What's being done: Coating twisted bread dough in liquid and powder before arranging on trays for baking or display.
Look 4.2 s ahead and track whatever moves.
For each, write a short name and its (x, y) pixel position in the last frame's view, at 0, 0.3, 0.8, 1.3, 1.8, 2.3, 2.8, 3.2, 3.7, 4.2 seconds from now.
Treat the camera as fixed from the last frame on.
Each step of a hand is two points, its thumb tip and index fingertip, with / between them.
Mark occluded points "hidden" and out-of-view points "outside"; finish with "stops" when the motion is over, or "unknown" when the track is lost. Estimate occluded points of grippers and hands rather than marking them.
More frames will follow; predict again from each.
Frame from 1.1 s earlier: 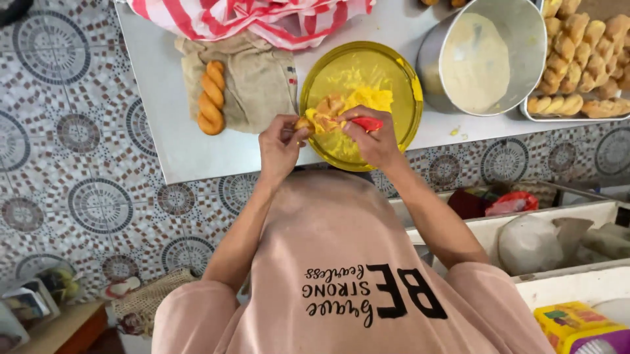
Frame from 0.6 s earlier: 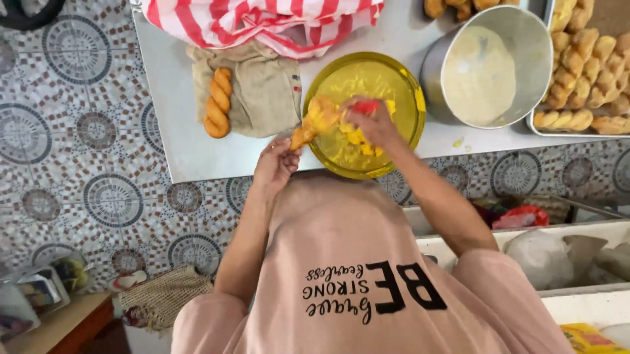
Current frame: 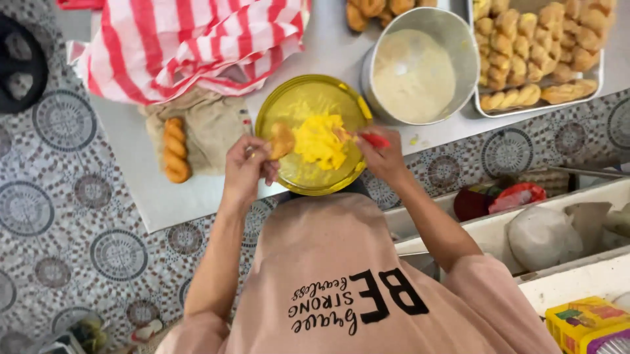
red-handled spatula: (364, 139) (414, 157) (314, 151) (369, 123) (335, 133) (317, 151) (309, 139) (440, 128) (619, 140) (621, 132)
twisted bread piece: (280, 142) (425, 60) (418, 69) (418, 69) (418, 69) (418, 69) (418, 69) (418, 69) (429, 67) (412, 50)
twisted bread piece: (175, 149) (175, 149) (173, 132) (285, 155) (300, 164) (282, 154) (272, 147) (355, 123) (464, 81) (467, 73)
left hand: (269, 147)/(266, 146) (309, 93)/(300, 78) (186, 141)/(164, 128) (282, 168)/(267, 149) (291, 177)/(277, 166) (278, 174)/(270, 161) (263, 160)/(268, 170) (321, 141)/(313, 141) (399, 79)/(402, 74) (387, 69)/(395, 53)
right hand: (354, 137)/(354, 136) (408, 156)/(404, 152) (311, 145)/(307, 143) (356, 124)/(355, 122) (323, 134)/(320, 134) (312, 153)/(310, 153) (300, 147)/(296, 145) (428, 124)/(425, 121) (612, 137)/(611, 133) (618, 129)/(616, 126)

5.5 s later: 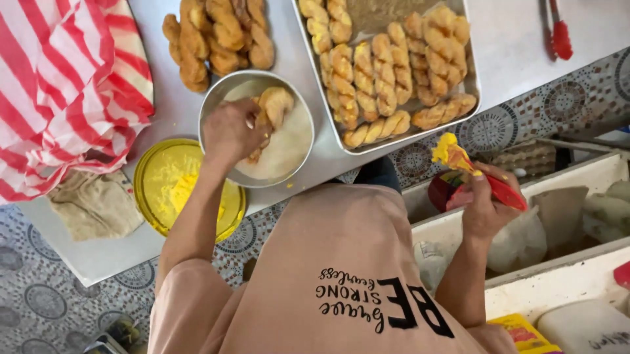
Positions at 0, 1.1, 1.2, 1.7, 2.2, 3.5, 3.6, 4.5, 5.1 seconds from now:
red-handled spatula: (482, 178) (523, 159) (506, 166) (504, 162) outside (511, 103) (500, 106) (183, 187) (205, 179)
twisted bread piece: (271, 110) (359, 1) stops
twisted bread piece: (258, 141) (288, 141) (288, 144) (264, 102) outside outside stops
twisted bread piece: hidden hidden hidden hidden outside outside (208, 7) (146, 239) (155, 232)
left hand: (268, 124)/(264, 115) (277, 141)/(276, 134) (280, 151)/(278, 144) (252, 111)/(251, 102) (342, 20)/(324, 32) outside unknown
right hand: (477, 171)/(478, 167) (520, 156)/(526, 154) (505, 164)/(509, 161) (499, 160)/(502, 157) outside unknown

